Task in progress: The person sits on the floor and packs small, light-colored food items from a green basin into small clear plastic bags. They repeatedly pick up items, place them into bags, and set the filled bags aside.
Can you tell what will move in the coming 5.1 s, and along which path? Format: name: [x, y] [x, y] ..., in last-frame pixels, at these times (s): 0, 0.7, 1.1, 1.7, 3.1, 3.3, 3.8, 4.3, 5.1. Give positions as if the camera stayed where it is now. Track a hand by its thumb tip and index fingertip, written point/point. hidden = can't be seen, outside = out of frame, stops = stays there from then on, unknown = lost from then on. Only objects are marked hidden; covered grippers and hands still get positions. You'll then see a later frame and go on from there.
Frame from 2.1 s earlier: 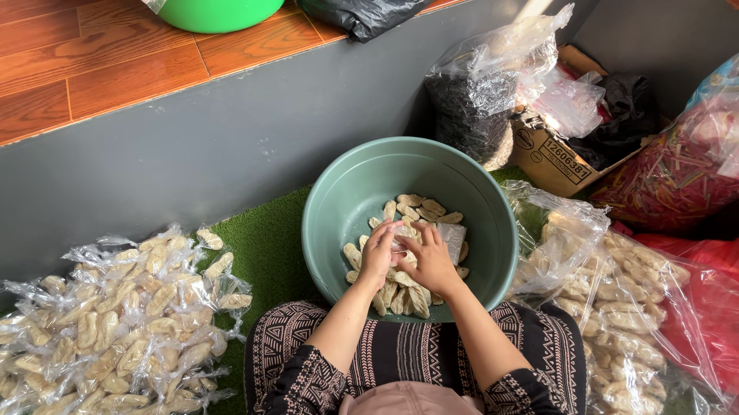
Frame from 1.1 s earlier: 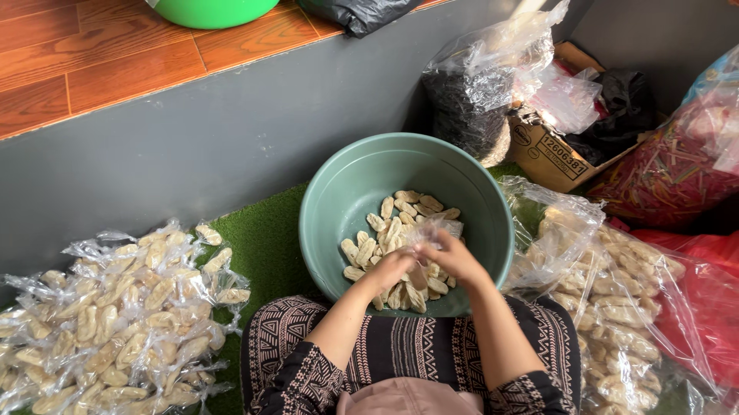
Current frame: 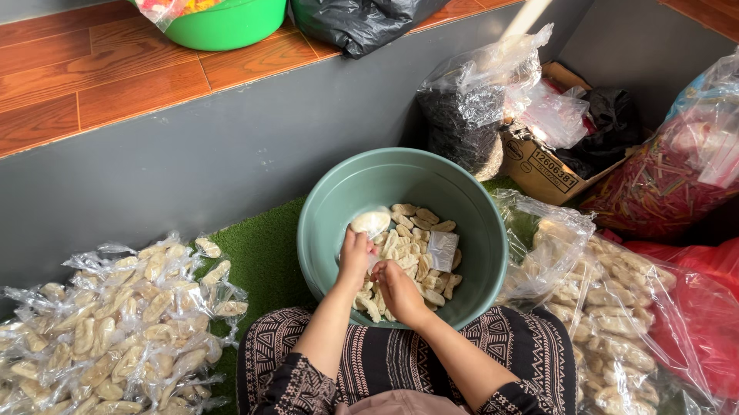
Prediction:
small clear plastic bag: [369, 228] [403, 264] [404, 264] [401, 255] [377, 253] [364, 243] [309, 252] [253, 261] [253, 261]
pale oval cracker: [369, 222] hidden hidden hidden hidden [367, 242] [312, 253] [254, 264] [254, 264]
small clear plastic bag: hidden hidden hidden hidden hidden hidden hidden [447, 239] [430, 246]
stack of flat small plastic bags: [441, 250] [441, 250] [441, 250] [441, 250] [441, 250] [441, 250] [439, 251] [448, 242] [463, 231]
left hand: [366, 230]/[369, 220] [400, 264]/[406, 256] [408, 265]/[404, 252] [398, 260]/[394, 245] [363, 239]/[363, 246] [337, 231]/[340, 233] [244, 225]/[239, 220] [355, 233]/[355, 226] [409, 256]/[400, 237]
right hand: [380, 278]/[377, 272] [403, 256]/[405, 252] [405, 253]/[402, 257] [403, 256]/[403, 254] [381, 272]/[388, 262] [397, 258]/[403, 233] [436, 248]/[440, 242] [456, 238]/[463, 229] [451, 236]/[443, 241]

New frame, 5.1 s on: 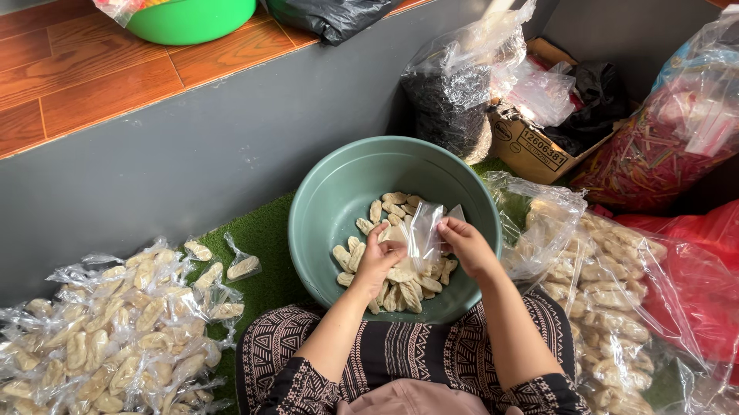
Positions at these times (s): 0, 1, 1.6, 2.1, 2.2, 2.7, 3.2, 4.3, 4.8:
small clear plastic bag: [421, 236] [364, 248] [344, 229] [315, 216] [320, 217] [434, 193] [378, 197] stops
left hand: [401, 248]/[391, 229] [346, 231]/[349, 231] [326, 229]/[324, 227] [304, 219]/[302, 211] [308, 217]/[309, 206] [436, 209]/[446, 192] [407, 224]/[411, 211] [401, 243]/[400, 240] [396, 242]/[398, 246]
right hand: [442, 225]/[435, 230] [398, 284]/[397, 240] [505, 207]/[499, 205] [485, 244]/[483, 245] [485, 243]/[484, 244] [485, 254]/[484, 256] [521, 217]/[524, 213] [422, 250]/[413, 248] [408, 247]/[413, 245]

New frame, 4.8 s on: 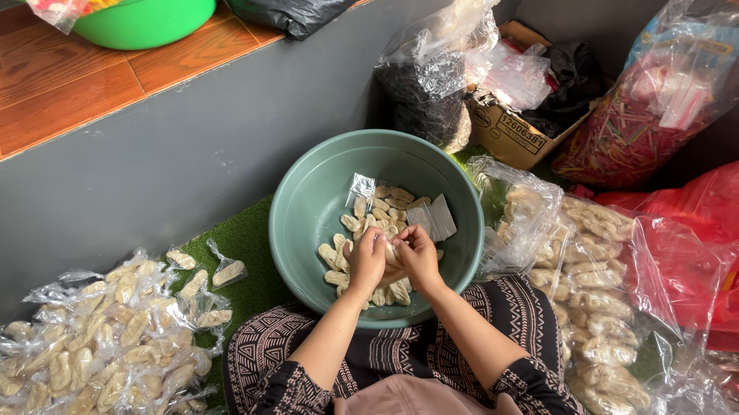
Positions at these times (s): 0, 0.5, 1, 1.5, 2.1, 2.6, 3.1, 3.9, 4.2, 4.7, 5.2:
clear cracker packet: [393, 261] [392, 270] [388, 265] [382, 265] [373, 251] [380, 261] [380, 250] [379, 246] [395, 235] hidden hidden
left hand: [383, 236]/[385, 239] [384, 238]/[386, 241] [380, 257]/[387, 254] [374, 251]/[382, 250] [348, 236]/[358, 240] [362, 250]/[368, 246] [361, 239]/[370, 233] [362, 251]/[356, 225] [382, 252]/[370, 214] [360, 249]/[357, 227] [358, 249]/[357, 226]
right hand: [395, 240]/[400, 238] [386, 262]/[396, 253] [399, 264]/[402, 257] [394, 269]/[395, 263] [374, 279]/[388, 278] [398, 253]/[406, 250] [415, 228]/[411, 236] [394, 238]/[402, 218] [427, 240]/[428, 225] unknown

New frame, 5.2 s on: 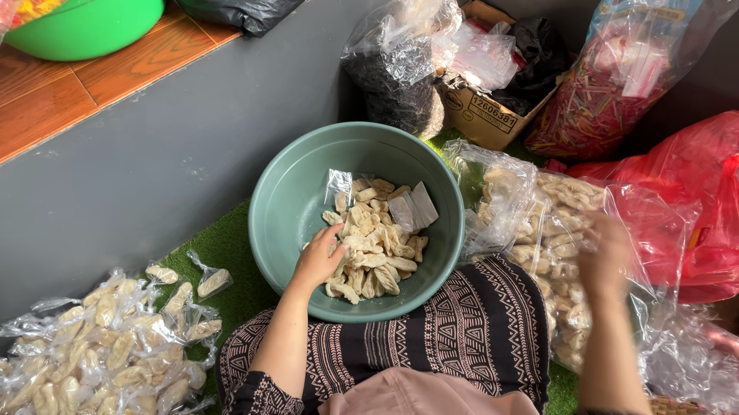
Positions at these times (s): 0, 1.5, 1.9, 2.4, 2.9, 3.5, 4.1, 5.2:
clear cracker packet: hidden [452, 205] [385, 230] [385, 250] [387, 250] [390, 268] [383, 258] [411, 300]
left hand: [345, 246]/[341, 224] [367, 238]/[362, 214] [375, 230]/[377, 225] [377, 237]/[377, 235] [383, 234]/[382, 232] [391, 248]/[390, 245] [380, 248]/[383, 243] [395, 290]/[408, 274]
right hand: [595, 230]/[589, 218] [464, 199]/[472, 184] [391, 242]/[401, 203] [386, 240]/[385, 235] [392, 234]/[395, 231] [385, 260]/[396, 247] [386, 254]/[393, 250] [414, 278]/[409, 276]

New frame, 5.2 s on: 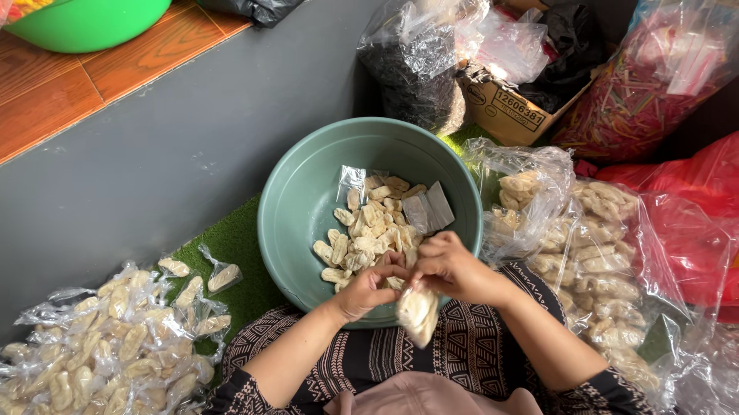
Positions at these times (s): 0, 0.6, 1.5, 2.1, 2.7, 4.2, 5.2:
clear cracker packet: [417, 311] [444, 327] [428, 343] [409, 291] [384, 230] [388, 240] [385, 244]
left hand: [401, 299]/[415, 283] [426, 318]/[433, 302] [419, 352]/[420, 350] [386, 285]/[389, 258] [379, 226]/[358, 201] [358, 214]/[362, 210] [359, 220]/[364, 216]
right hand: [421, 289]/[415, 287] [439, 310]/[435, 305] [458, 347]/[445, 348] [439, 272]/[441, 270] [433, 237]/[438, 223] [423, 238]/[420, 228] [397, 262]/[401, 232]

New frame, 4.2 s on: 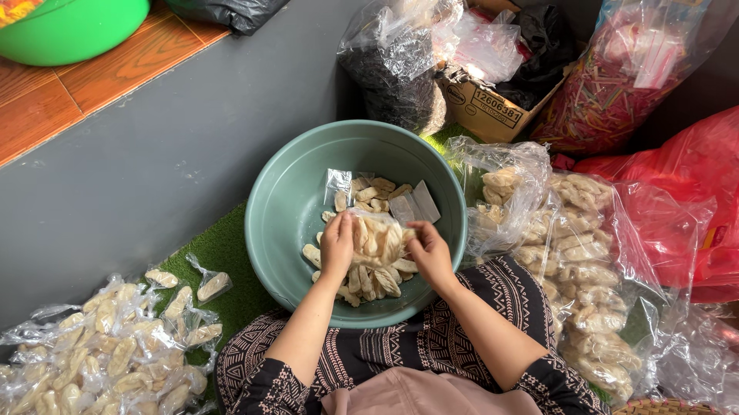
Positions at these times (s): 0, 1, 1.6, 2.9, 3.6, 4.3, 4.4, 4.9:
clear cracker packet: [376, 239] [374, 243] [380, 220] [133, 232] [144, 328] stops
clear cracker packet: [500, 184] [500, 184] [500, 184] [500, 184] [506, 173] [445, 194] [422, 210] [389, 234]
left hand: [347, 215]/[351, 211] [348, 220]/[352, 217] [354, 219]/[361, 217] [135, 267]/[149, 262] [159, 250]/[143, 254] [393, 234]/[375, 205] [400, 239]/[380, 205] [378, 229]/[378, 226]
right hand: [411, 237]/[408, 227] [387, 261]/[389, 232] [401, 239]/[400, 224] [484, 190]/[486, 177] [492, 177]/[491, 168] [461, 183]/[468, 181] [442, 195]/[447, 193] [394, 225]/[396, 219]

